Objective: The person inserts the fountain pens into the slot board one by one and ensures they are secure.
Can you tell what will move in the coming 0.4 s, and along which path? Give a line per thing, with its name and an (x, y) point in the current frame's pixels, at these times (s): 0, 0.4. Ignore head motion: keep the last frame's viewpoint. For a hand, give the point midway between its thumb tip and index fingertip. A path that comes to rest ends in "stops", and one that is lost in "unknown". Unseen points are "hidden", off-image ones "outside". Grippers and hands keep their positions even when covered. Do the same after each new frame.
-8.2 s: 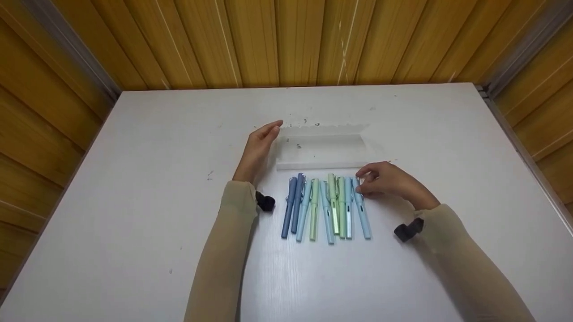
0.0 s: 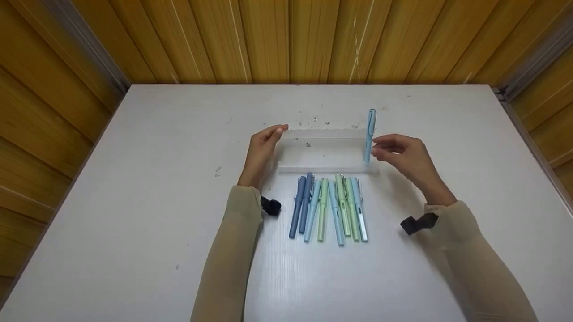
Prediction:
right hand: (377, 149) (367, 176)

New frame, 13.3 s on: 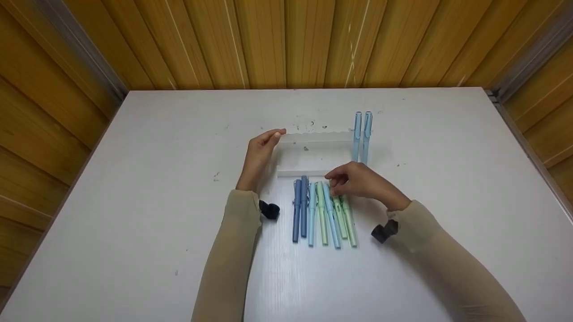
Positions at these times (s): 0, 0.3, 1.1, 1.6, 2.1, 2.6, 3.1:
right hand: (333, 190) (331, 192) (326, 195) (320, 196) (321, 198) (323, 197) (324, 189)

